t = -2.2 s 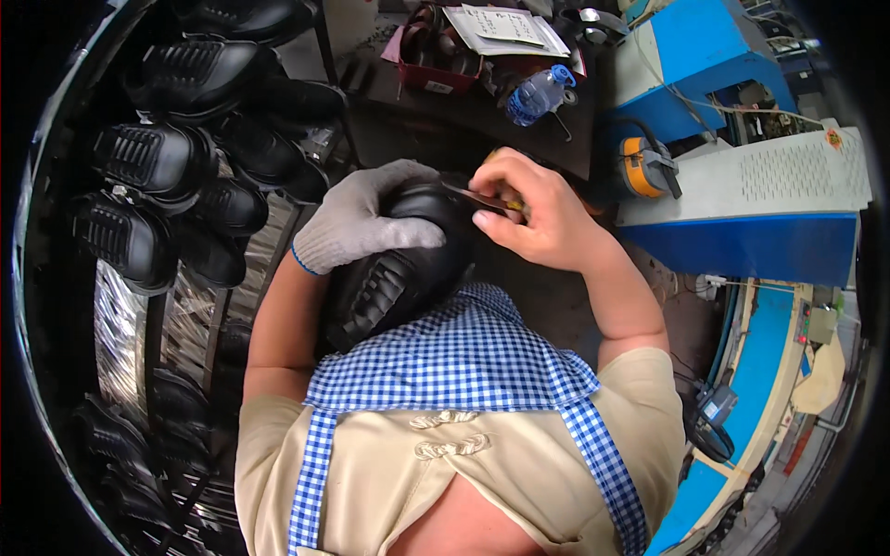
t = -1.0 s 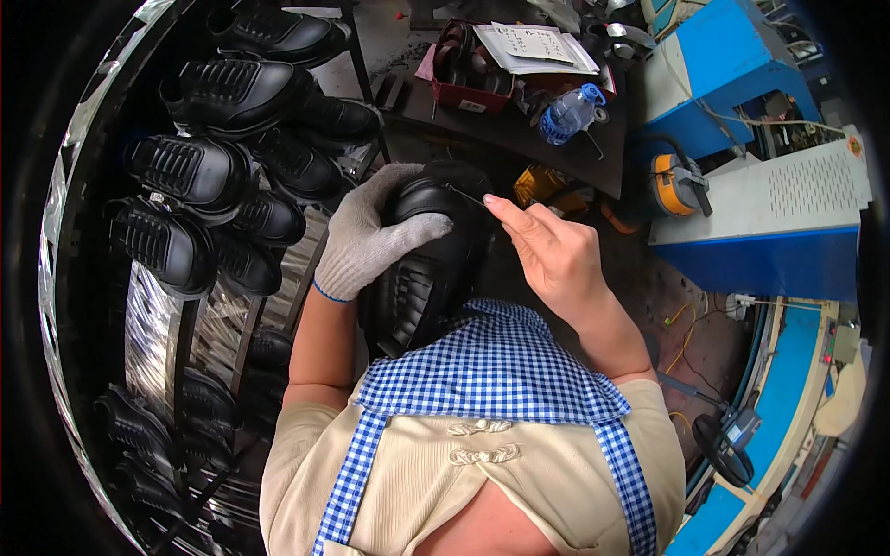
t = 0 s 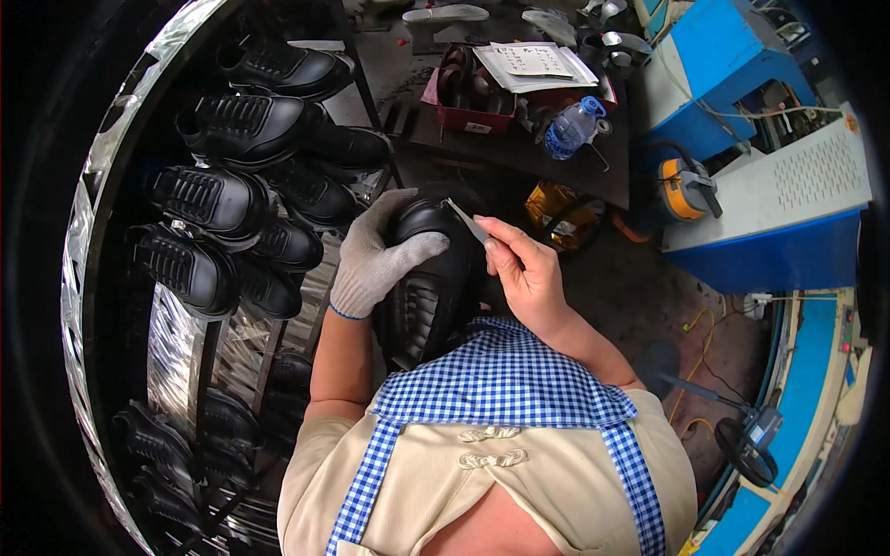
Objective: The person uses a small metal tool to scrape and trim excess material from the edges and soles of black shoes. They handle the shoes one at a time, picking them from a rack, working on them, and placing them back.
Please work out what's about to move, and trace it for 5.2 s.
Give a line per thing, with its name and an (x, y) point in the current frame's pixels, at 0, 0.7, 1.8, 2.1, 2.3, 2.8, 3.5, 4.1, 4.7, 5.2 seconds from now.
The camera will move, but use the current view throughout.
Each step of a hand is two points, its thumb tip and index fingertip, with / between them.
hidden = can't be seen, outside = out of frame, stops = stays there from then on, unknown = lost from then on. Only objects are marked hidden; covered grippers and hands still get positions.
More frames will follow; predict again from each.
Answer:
small metal trimming tool: (473, 225) (484, 213) (473, 214) (475, 216) (476, 218) (478, 221) (476, 217) (516, 214) (568, 211) (605, 210)
black leather shoe: (431, 278) (435, 282) (438, 276) (437, 275) (436, 275) (438, 278) (438, 278) (441, 282) (479, 214) (536, 229)
left hand: (447, 243)/(421, 197) (453, 251)/(428, 203) (455, 240)/(425, 200) (452, 238)/(420, 198) (449, 237)/(418, 198) (454, 243)/(424, 201) (458, 243)/(428, 202) (459, 244)/(425, 202) (397, 154)/(425, 150) (464, 226)/(475, 228)
right hand: (487, 246)/(477, 220) (506, 241)/(494, 213) (492, 238)/(481, 209) (486, 238)/(475, 212) (487, 244)/(474, 219) (521, 248)/(493, 222) (492, 241)/(484, 213) (520, 243)/(517, 213) (536, 292)/(564, 232) (562, 256)/(587, 211)

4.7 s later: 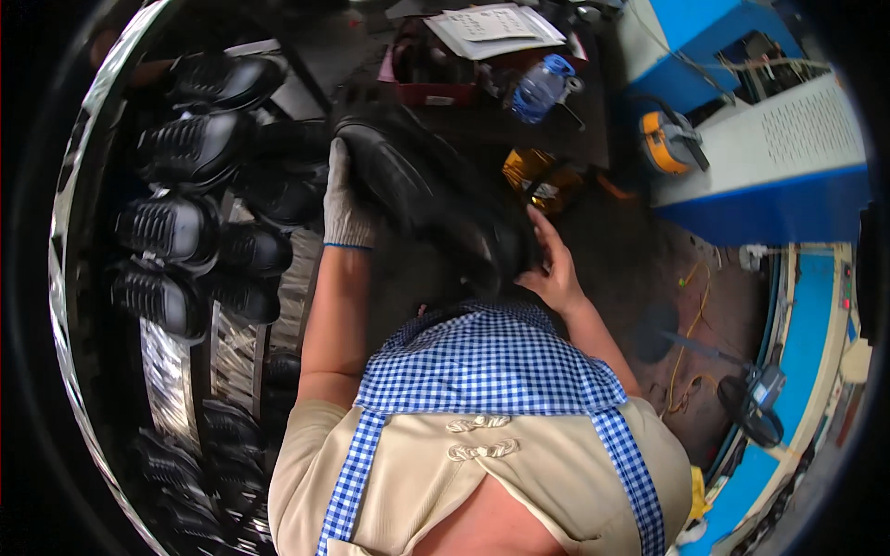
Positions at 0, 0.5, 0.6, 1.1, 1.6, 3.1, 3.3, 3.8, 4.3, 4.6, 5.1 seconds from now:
small metal trimming tool: (527, 184) (571, 177) (546, 195) (464, 222) (474, 219) (498, 233) (481, 233) (474, 237) (421, 198) stops
black leather shoe: (434, 197) (502, 203) (504, 204) (421, 213) (423, 232) (410, 205) (425, 221) (413, 222) (382, 204) (349, 208) (340, 197)
black leather shoe: hidden (327, 210) (327, 210) (327, 210) (327, 210) (327, 210) (327, 210) (327, 210) (339, 224) (338, 260) (375, 269)
left hand: (340, 147)/(370, 138) (425, 209)/(440, 207) (431, 208)/(431, 189) (466, 238)/(453, 222) (472, 256)/(464, 236) (392, 197)/(390, 195) (385, 199)/(385, 200) (367, 220)/(375, 218) (328, 223)/(334, 223) (340, 278)/(344, 273) (371, 322)/(361, 313)
right hand: (506, 271)/(530, 204) (525, 233)/(552, 180) (503, 240)/(531, 179) (490, 221)/(483, 208) (493, 232)/(495, 226) (491, 248)/(496, 232) (477, 268)/(485, 227) (457, 257)/(466, 239) (410, 218)/(417, 210) (355, 195)/(359, 189) (413, 213)/(412, 210)

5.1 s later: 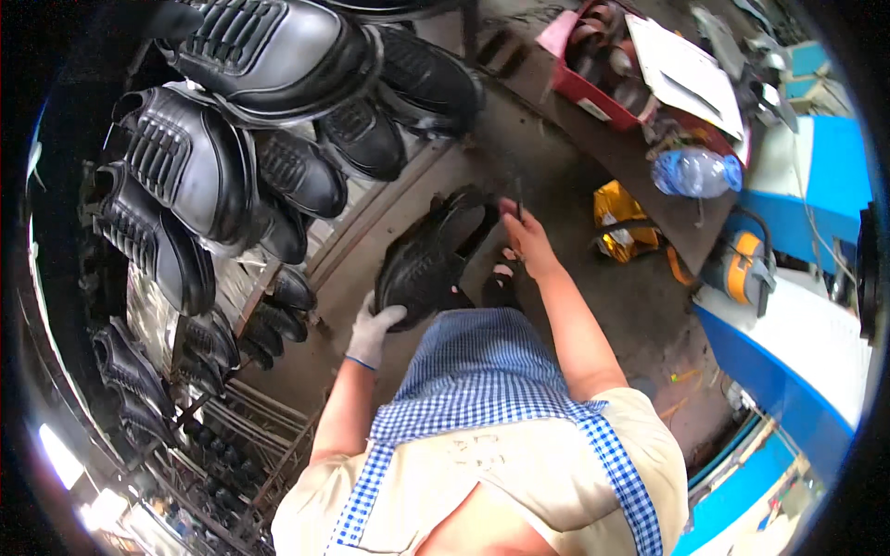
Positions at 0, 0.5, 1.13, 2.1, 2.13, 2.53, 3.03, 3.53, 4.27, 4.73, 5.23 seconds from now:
small metal trimming tool: (519, 199) (662, 313) (543, 448) (705, 325) (678, 322) (574, 455) (544, 458) (564, 440) (545, 308) (551, 302) (575, 313)
black leather shoe: (431, 257) (523, 306) (493, 302) (509, 280) (489, 289) (496, 456) (483, 482) (488, 491) (391, 276) (379, 210) (406, 167)
left hand: (399, 310)/(392, 289) (417, 307)/(436, 254) (388, 325)/(418, 261) (402, 238)/(406, 200) (413, 229)/(411, 175) (548, 428)/(574, 316) (549, 439)/(590, 362) (543, 445)/(581, 366) (346, 263)/(344, 258) (380, 227)/(384, 223) (417, 193)/(421, 190)
right hand: (501, 215)/(500, 206) (602, 332)/(633, 287) (603, 434)/(609, 441) (683, 335)/(679, 337) (673, 328)/(670, 330) (601, 413)/(599, 432) (597, 436)/(606, 448) (589, 423)/(604, 422) (543, 316)/(552, 312) (549, 312)/(557, 308) (576, 327)/(584, 328)

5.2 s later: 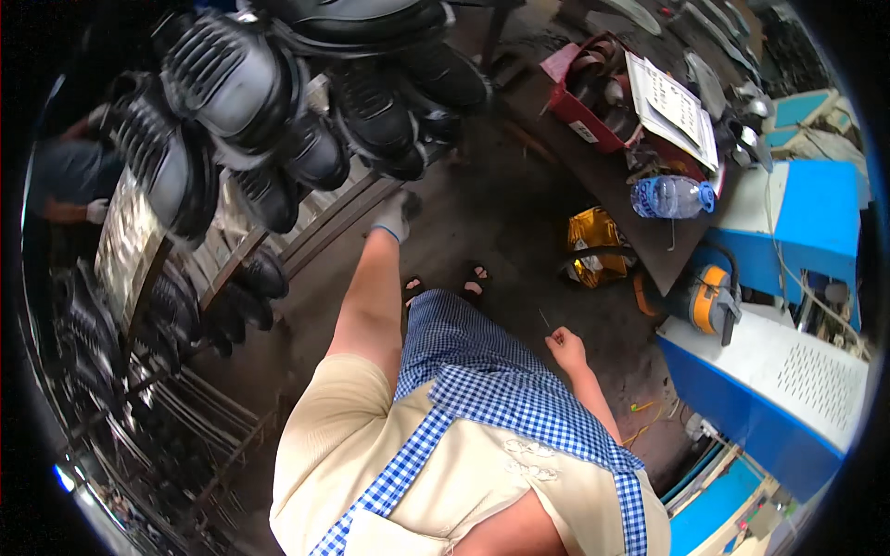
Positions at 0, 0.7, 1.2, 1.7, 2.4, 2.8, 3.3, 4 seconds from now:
small metal trimming tool: (547, 325) (464, 258) (364, 179) (361, 173) (421, 236) (424, 273) (348, 358) (386, 331)
left hand: (407, 191)/(410, 190) (355, 345)/(355, 341) (324, 199)/(319, 161) (332, 186)/(335, 155) (283, 221)/(266, 198) (325, 335)/(323, 325) (300, 365)/(308, 352) (342, 383)/(345, 371)
right hand: (547, 339)/(554, 341) (476, 256)/(484, 254) (352, 181)/(360, 171) (350, 177)/(361, 173) (414, 251)/(421, 245) (413, 272)/(423, 274) (338, 358)/(350, 360) (393, 336)/(403, 329)

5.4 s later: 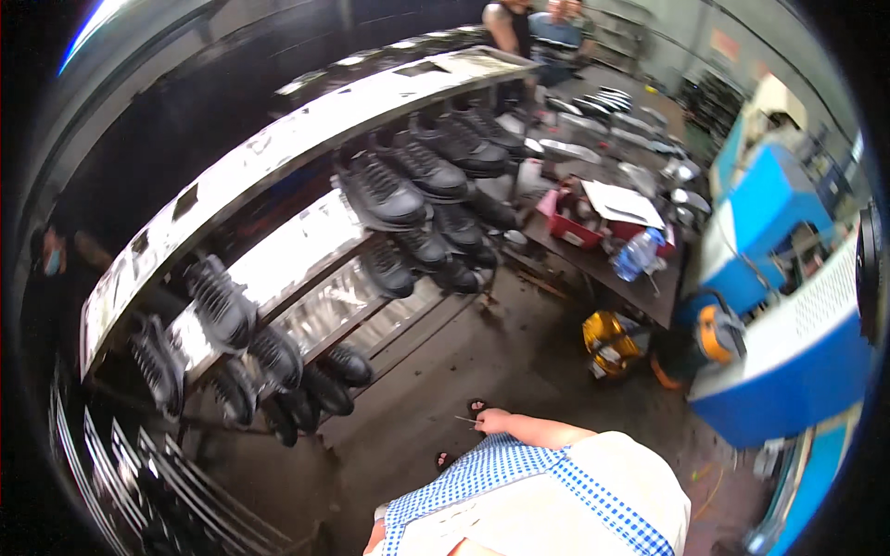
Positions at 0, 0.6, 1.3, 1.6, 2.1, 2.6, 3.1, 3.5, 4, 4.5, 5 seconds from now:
small metal trimming tool: (469, 420) (511, 424) (562, 426) (541, 368) (556, 223) (532, 154) (529, 155) (527, 151) (520, 152) (519, 153) (528, 208)
left hand: (401, 504)/(399, 500) (437, 417)/(442, 406) (485, 430)/(485, 416) (501, 379)/(495, 364) (493, 298)/(493, 292) (469, 300)/(465, 297) (497, 286)/(488, 285) (525, 202)/(525, 187) (507, 157)/(503, 140) stops
right hand: (474, 425)/(480, 425) (551, 463)/(554, 467) (560, 435)/(564, 440) (537, 376)/(537, 383) (545, 226)/(545, 229) (525, 158)/(529, 161) (523, 162)/(528, 161) (525, 156)/(528, 156) (516, 155)/(520, 155) (517, 156)/(521, 157) (525, 215)/(529, 216)

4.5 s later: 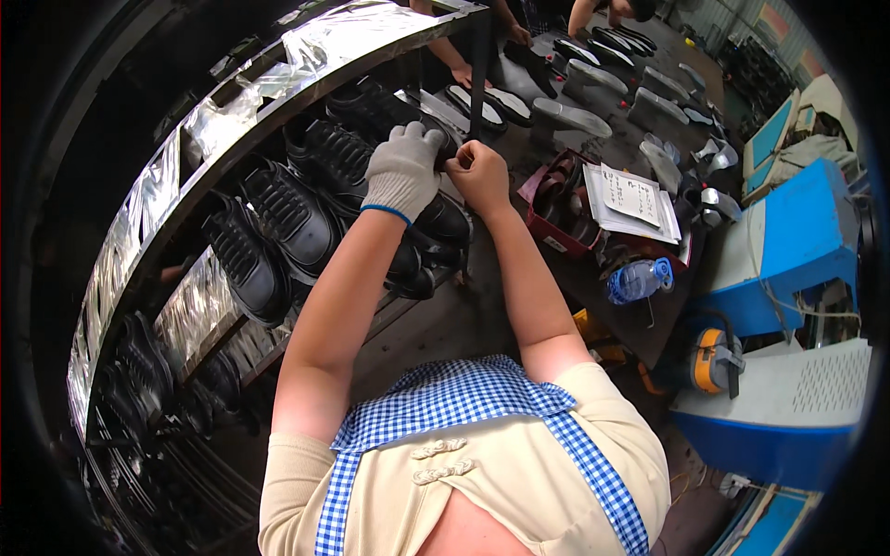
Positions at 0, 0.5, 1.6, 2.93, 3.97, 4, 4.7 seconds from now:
small metal trimming tool: (458, 154) (480, 220) (474, 246) (521, 321) (439, 282) (434, 280) (417, 276)
black leather shoe: (391, 118) (394, 122) hidden (419, 147) (419, 147) (419, 147) hidden
left hand: (432, 170)/(434, 141) (432, 176)/(429, 138) (449, 256)/(446, 230) (445, 324)/(437, 321) (382, 257)/(383, 243) (383, 261)/(387, 246) (391, 265)/(397, 252)
right hand: (451, 161)/(461, 160) (473, 233)/(481, 231) (467, 246)/(471, 240) (513, 322)/(518, 319) (435, 288)/(436, 281) (432, 287)/(432, 280) (412, 283)/(420, 280)

